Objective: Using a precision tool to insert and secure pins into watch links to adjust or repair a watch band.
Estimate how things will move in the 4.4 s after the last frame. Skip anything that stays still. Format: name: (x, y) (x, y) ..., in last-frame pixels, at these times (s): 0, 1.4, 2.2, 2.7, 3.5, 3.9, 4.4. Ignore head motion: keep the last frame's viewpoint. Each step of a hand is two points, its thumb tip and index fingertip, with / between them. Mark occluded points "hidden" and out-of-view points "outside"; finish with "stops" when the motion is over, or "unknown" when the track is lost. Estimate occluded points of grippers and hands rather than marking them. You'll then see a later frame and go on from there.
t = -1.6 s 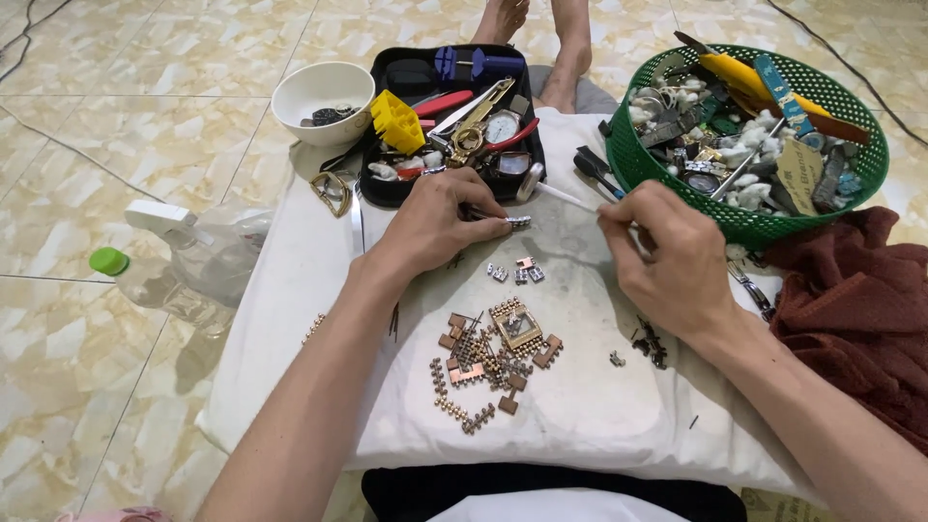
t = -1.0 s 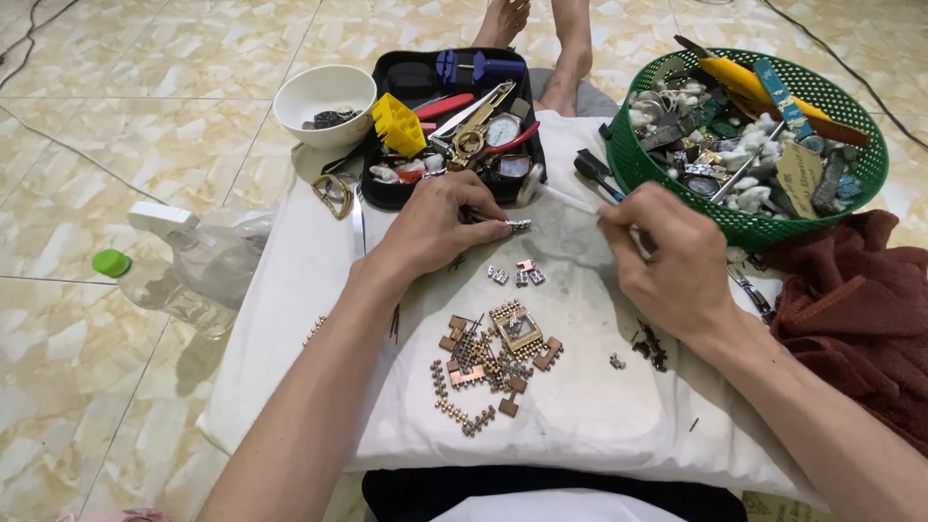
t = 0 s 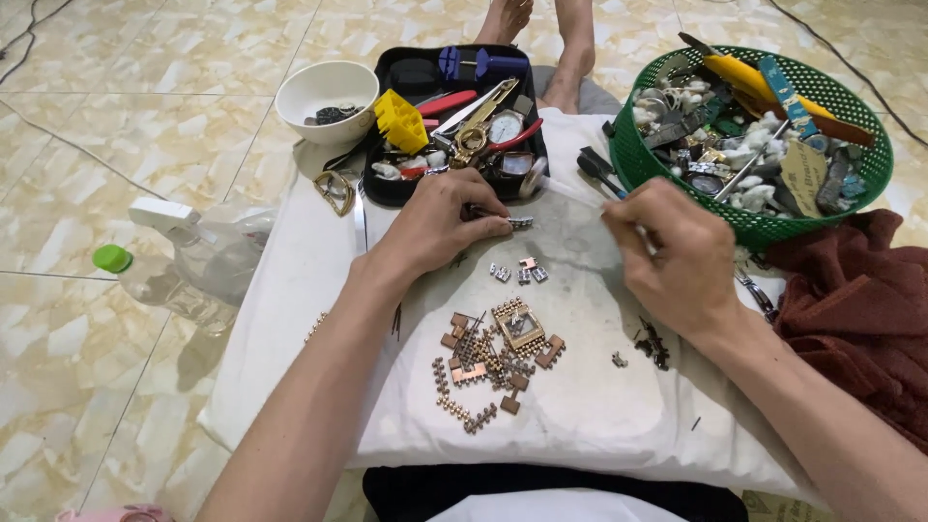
small watchmaker's hammer: (589, 202) (594, 202) (589, 216) (587, 217) (587, 218) (597, 208) (584, 231)
right hand: (610, 206)/(611, 218) (617, 207)/(615, 224) (609, 222)/(608, 235) (608, 228)/(608, 239) (614, 222)/(598, 225) (620, 207)/(606, 211) (608, 236)/(600, 240)

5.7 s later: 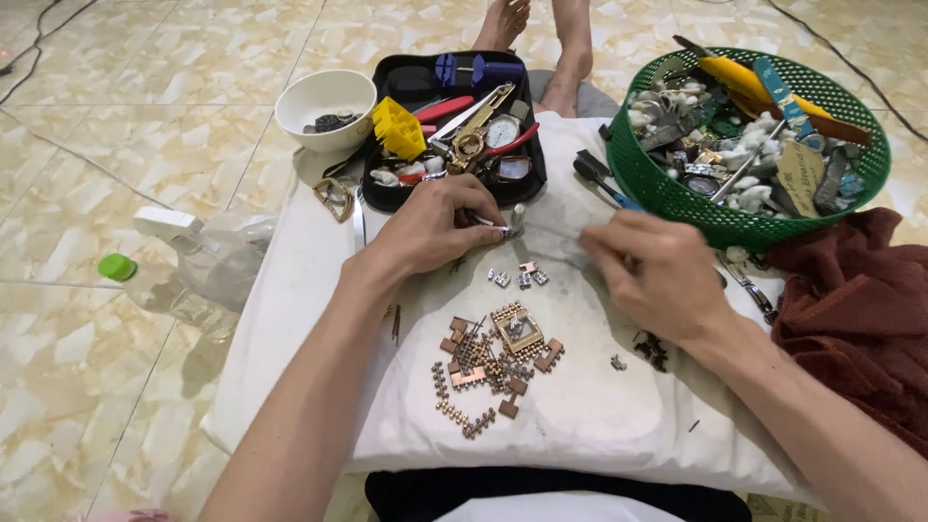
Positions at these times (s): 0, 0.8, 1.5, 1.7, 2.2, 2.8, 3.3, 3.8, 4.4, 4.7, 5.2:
small watchmaker's hammer: (576, 236) (586, 224) (582, 219) (586, 218) (573, 230) (590, 222) (653, 246) stops
left hand: (500, 237)/(503, 227) (502, 234)/(507, 225) (505, 229)/(508, 221) (502, 232)/(507, 222) (499, 233)/(505, 222) (499, 234)/(500, 228) (496, 226)/(513, 219) (507, 222)/(513, 215) stops
right hand: (601, 241)/(581, 244) (600, 227)/(588, 221) (604, 218)/(583, 219) (608, 220)/(587, 222) (593, 235)/(582, 238) (603, 227)/(592, 214) (528, 276)/(514, 263) (530, 292)/(515, 272) (535, 230)/(525, 223) (535, 225)/(522, 223) (536, 217)/(527, 217)

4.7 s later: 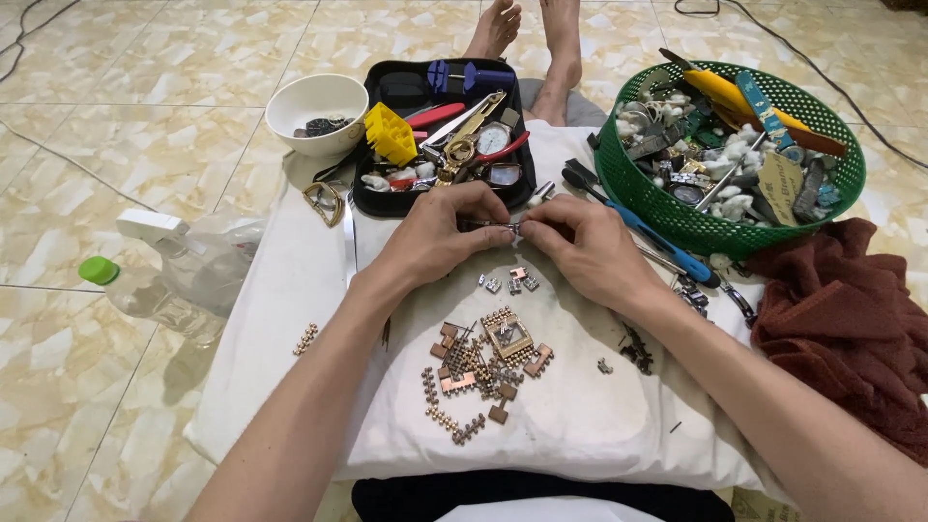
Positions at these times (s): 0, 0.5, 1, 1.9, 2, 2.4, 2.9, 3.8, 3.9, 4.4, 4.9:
metal watch band with clasp: (497, 226) (505, 217) (509, 222) (509, 220) (509, 221) (513, 215) (508, 222) (511, 222) (508, 223) (496, 212) (490, 213)
left hand: (510, 237)/(510, 220) (505, 228)/(514, 215) (509, 231)/(517, 222) (508, 229)/(515, 218) (507, 230)/(514, 220) (509, 218)/(519, 211) (499, 208)/(517, 203) (519, 235)/(521, 218) (517, 237)/(520, 224) (507, 221)/(511, 210) (485, 186)/(500, 173)
right hand: (531, 230)/(519, 228) (532, 222)/(523, 222) (538, 224)/(527, 229) (539, 225)/(531, 227) (538, 227)/(530, 229) (546, 216)/(529, 218) (539, 235)/(526, 214) (535, 229)/(526, 230) (535, 232)/(525, 234) (533, 292)/(521, 274) (534, 273)/(528, 256)

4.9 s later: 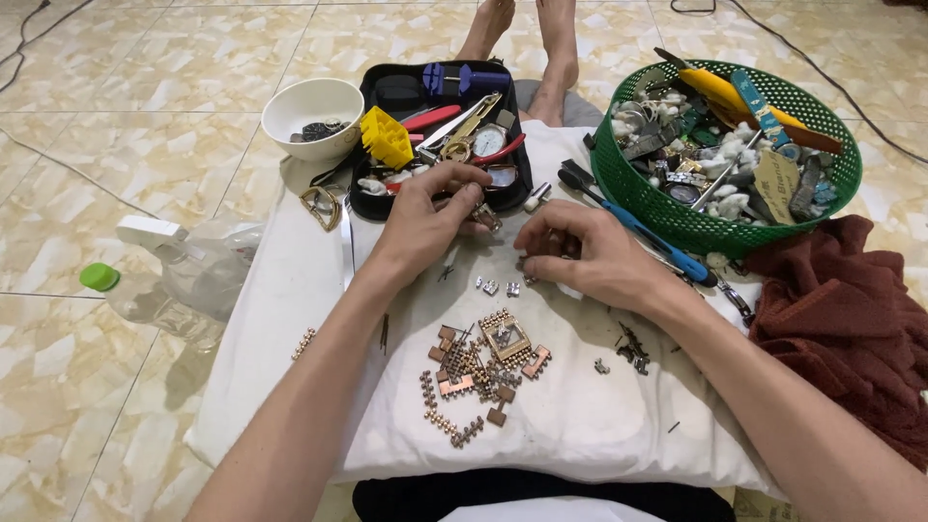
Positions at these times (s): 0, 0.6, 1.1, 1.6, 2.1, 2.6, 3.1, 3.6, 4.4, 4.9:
rose-gold watch link: (522, 261) (521, 256) (525, 252) (533, 233) (537, 227) (534, 230) (538, 246) stops
silver watch link: (529, 280) (529, 280) (529, 280) (529, 280) (529, 280) (529, 280) (529, 280) (524, 275) (543, 221) (531, 221)
left hand: (478, 188)/(493, 174) (492, 233)/(496, 209) (492, 230)/(498, 209) (500, 233)/(504, 209) (500, 207)/(505, 190) (488, 194)/(502, 165) (503, 226)/(507, 193) (499, 214)/(506, 191) (518, 243)/(520, 204) (520, 252)/(523, 213)
right hand: (528, 274)/(522, 257) (538, 263)/(524, 251) (540, 261)/(531, 248) (552, 240)/(526, 231) (543, 247)/(528, 221) (544, 247)/(528, 224) (538, 267)/(525, 249) (531, 278)/(524, 270) (554, 225)/(545, 207) (543, 224)/(543, 206)

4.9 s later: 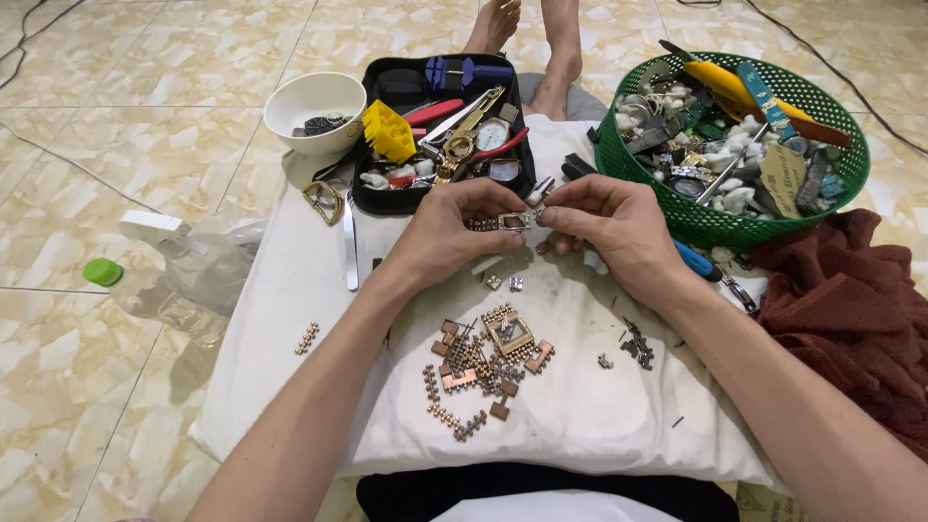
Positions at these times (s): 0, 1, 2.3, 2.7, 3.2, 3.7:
metal watch band with clasp: (497, 223) (498, 226) (503, 229) (484, 208) (428, 180) (425, 182)
left hand: (523, 247)/(526, 208) (525, 248)/(526, 214) (521, 242)/(524, 225) (496, 218)/(505, 194) (438, 193)/(436, 162) (435, 193)/(432, 163)
right hand: (546, 219)/(546, 201) (545, 225)/(544, 208) (538, 239)/(529, 218) (534, 236)/(528, 219) (428, 256)/(417, 249) (407, 251)/(403, 249)

